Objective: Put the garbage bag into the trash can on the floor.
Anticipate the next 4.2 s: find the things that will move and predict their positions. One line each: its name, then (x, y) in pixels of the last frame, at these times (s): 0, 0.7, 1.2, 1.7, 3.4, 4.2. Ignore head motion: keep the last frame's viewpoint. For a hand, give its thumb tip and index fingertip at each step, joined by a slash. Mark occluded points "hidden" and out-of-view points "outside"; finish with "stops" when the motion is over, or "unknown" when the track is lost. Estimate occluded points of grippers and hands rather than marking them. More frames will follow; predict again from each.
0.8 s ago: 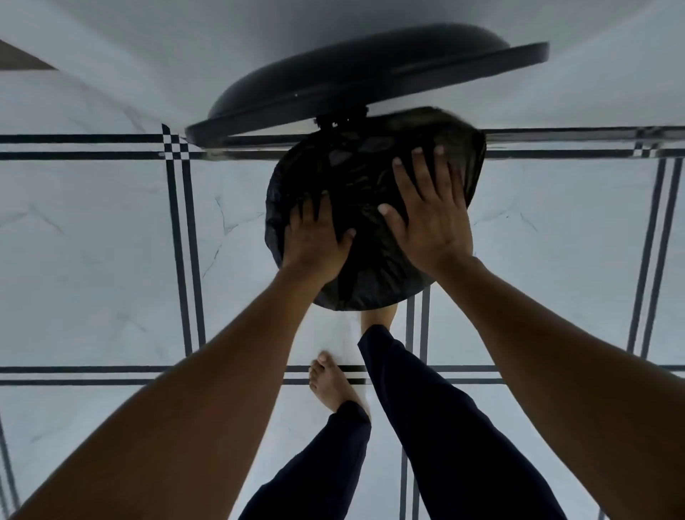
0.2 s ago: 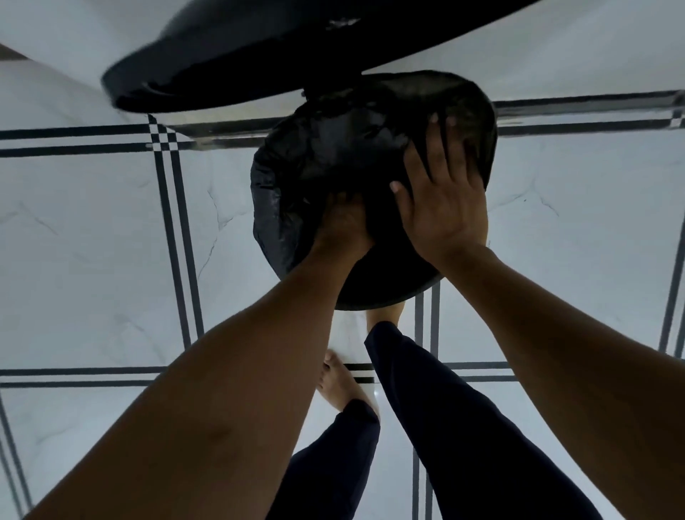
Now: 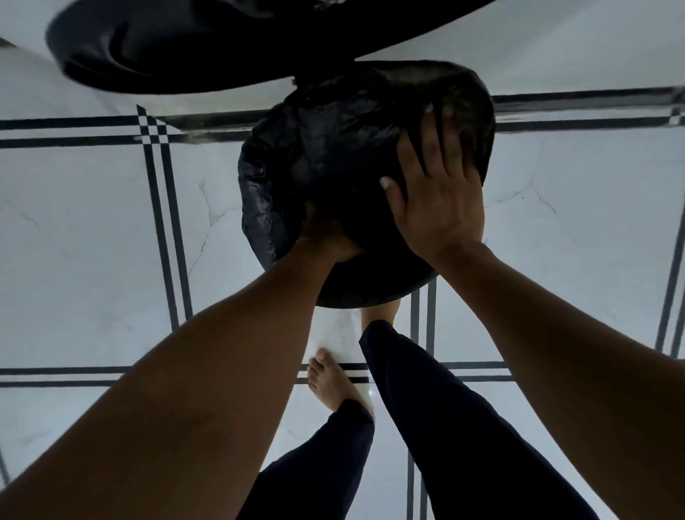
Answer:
black garbage bag: (362, 180) (364, 181) (364, 181) (365, 182) (355, 194) (357, 187)
right hand: (391, 171)/(412, 125) (406, 182)/(409, 126) (403, 174)/(409, 127) (396, 171)/(411, 125) (422, 286)/(406, 268) (438, 245)/(416, 241)

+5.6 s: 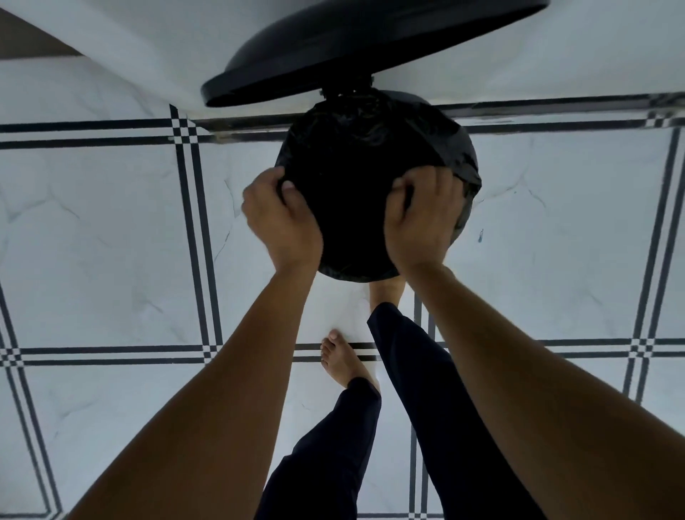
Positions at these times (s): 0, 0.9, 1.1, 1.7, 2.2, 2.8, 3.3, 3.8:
black garbage bag: (366, 182) (376, 180) (375, 178) (368, 180) (370, 181) (360, 195) stops
dark round trash can lid: (369, 41) (369, 41) (369, 41) (369, 41) (369, 41) (369, 41) (369, 41) (377, 113)
left hand: (281, 190)/(279, 174) (289, 122)/(299, 118) (303, 123)/(309, 124) (281, 129)/(294, 144) (270, 146)/(287, 162) (306, 166)/(293, 155) (251, 103)/(282, 73) (355, 124)/(338, 105)
right hand: (405, 186)/(409, 184) (442, 101)/(446, 112) (424, 83)/(426, 97) (446, 66)/(436, 101) (478, 139)/(461, 154) (394, 142)/(405, 129) (406, 69)/(407, 55) (397, 121)/(398, 101)

